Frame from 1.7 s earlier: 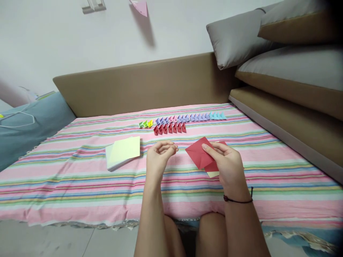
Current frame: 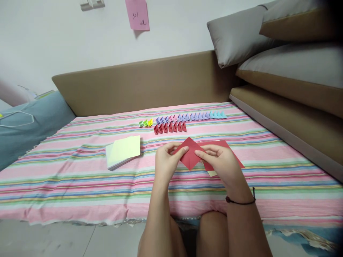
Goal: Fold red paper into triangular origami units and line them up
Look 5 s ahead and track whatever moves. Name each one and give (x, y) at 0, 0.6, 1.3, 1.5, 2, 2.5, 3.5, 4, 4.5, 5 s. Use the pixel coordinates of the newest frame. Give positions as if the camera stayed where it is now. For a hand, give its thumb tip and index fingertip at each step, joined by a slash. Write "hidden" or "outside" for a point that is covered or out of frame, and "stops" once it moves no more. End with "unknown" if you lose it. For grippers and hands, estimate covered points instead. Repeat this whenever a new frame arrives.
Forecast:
folded red origami paper: (190, 153) (190, 140) (189, 151) (190, 152) (194, 154) (198, 157) (200, 154) (200, 157) (198, 163) (197, 157)
left hand: (188, 147)/(188, 147) (190, 139)/(191, 138) (182, 141)/(183, 136) (177, 141)/(177, 131) (188, 147)/(186, 135) (199, 153)/(198, 147) (193, 144)/(195, 138) (194, 149)/(198, 141) (196, 151)/(194, 145) (200, 149)/(189, 136)
right hand: (196, 151)/(196, 149) (193, 147)/(187, 140) (202, 155)/(198, 155) (200, 158)/(200, 161) (198, 163)/(200, 165) (204, 149)/(205, 150) (207, 144)/(208, 141) (205, 146)/(204, 142) (200, 149)/(200, 150) (205, 141)/(204, 147)

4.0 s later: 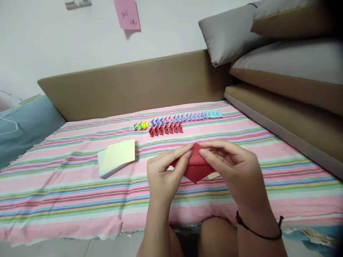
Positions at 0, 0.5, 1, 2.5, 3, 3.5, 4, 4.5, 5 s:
folded red origami paper: (196, 163) (195, 169) (194, 162) (194, 158) (195, 158) (193, 156) (191, 151) (192, 148) (193, 145)
left hand: (190, 154)/(194, 146) (192, 156)/(190, 149) (196, 154)/(185, 139) (176, 144)/(180, 153) (198, 152)/(194, 150) (203, 155)/(194, 145) (197, 148)/(190, 146) (203, 149)/(191, 144) (211, 157)/(195, 146)
right hand: (202, 151)/(200, 146) (197, 153)/(197, 154) (201, 145)/(201, 151) (201, 143)/(201, 146) (201, 143)/(201, 145) (201, 142)/(202, 145) (203, 141)/(205, 143) (208, 139)/(207, 142) (211, 137)/(209, 141)

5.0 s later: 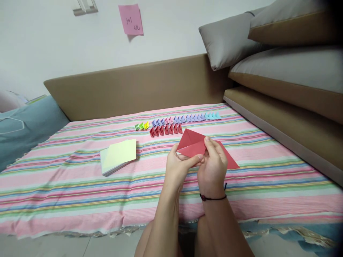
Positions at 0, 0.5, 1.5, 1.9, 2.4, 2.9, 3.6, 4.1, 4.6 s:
folded red origami paper: (191, 144) (193, 143) (187, 154) (184, 151) (188, 151) (191, 153) (202, 154) (195, 155) (175, 160)
left hand: (207, 155)/(193, 146) (211, 160)/(194, 143) (185, 150)/(182, 147) (182, 148)/(179, 146) (186, 148)/(182, 146) (191, 156)/(190, 152) (177, 152)/(173, 147) (179, 155)/(176, 153) (173, 154)/(173, 152)
right hand: (208, 137)/(206, 141) (210, 137)/(208, 140) (189, 153)/(191, 143) (199, 151)/(201, 141) (191, 151)/(193, 140) (192, 154)/(194, 143) (201, 153)/(204, 143) (194, 154)/(198, 144) (179, 155)/(183, 147)

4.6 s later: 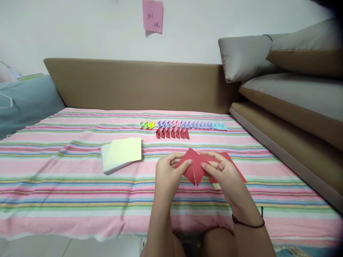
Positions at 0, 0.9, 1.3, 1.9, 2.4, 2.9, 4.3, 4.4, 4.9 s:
folded red origami paper: (193, 166) (196, 166) (201, 161) (201, 161) (202, 164) (200, 166) stops
left hand: (194, 160)/(191, 158) (196, 160)/(196, 156) (201, 161)/(203, 153) (208, 160)/(201, 154) (206, 157)/(198, 149) (197, 153)/(199, 155) stops
right hand: (200, 163)/(200, 154) (211, 169)/(207, 165) (213, 160)/(214, 162) (213, 160)/(216, 163) (213, 163)/(216, 167) (209, 159)/(208, 167) (203, 164)/(205, 165) (205, 163)/(208, 167) (211, 156)/(207, 164)

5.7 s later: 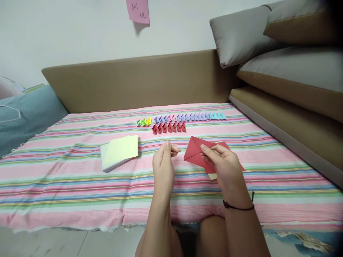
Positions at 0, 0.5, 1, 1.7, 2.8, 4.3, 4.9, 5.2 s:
left hand: (171, 141)/(181, 150) (187, 146)/(176, 134) (191, 148)/(183, 145) (195, 152)/(189, 149) (174, 151)/(179, 154) (192, 152)/(189, 137) (194, 152)/(192, 145) (192, 150)/(187, 144)
right hand: (201, 146)/(204, 152) (200, 148)/(205, 154) (194, 153)/(196, 150) (201, 147)/(206, 135) (199, 155)/(209, 132) (203, 152)/(205, 154) (200, 156)/(204, 159) (199, 154)/(204, 153)

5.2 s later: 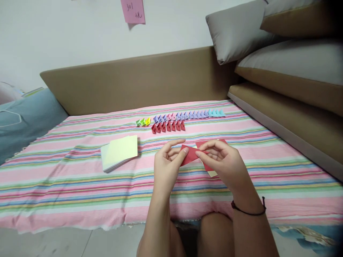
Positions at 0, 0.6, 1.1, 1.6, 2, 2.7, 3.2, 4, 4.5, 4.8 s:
left hand: (190, 149)/(185, 142) (183, 145)/(176, 141) (187, 145)/(175, 137) (189, 149)/(176, 139) (190, 150)/(177, 140) (190, 150)/(175, 140) (186, 149)/(173, 140) (188, 153)/(192, 153) (193, 156)/(197, 155) (192, 157)/(197, 161)
right hand: (197, 152)/(202, 151) (187, 148)/(193, 159) (187, 151)/(192, 158) (190, 151)/(195, 157) (193, 151)/(195, 156) (199, 143)/(197, 155) (195, 149)/(191, 142) (196, 151)/(196, 152) (197, 150)/(198, 151) (195, 154)/(196, 155)

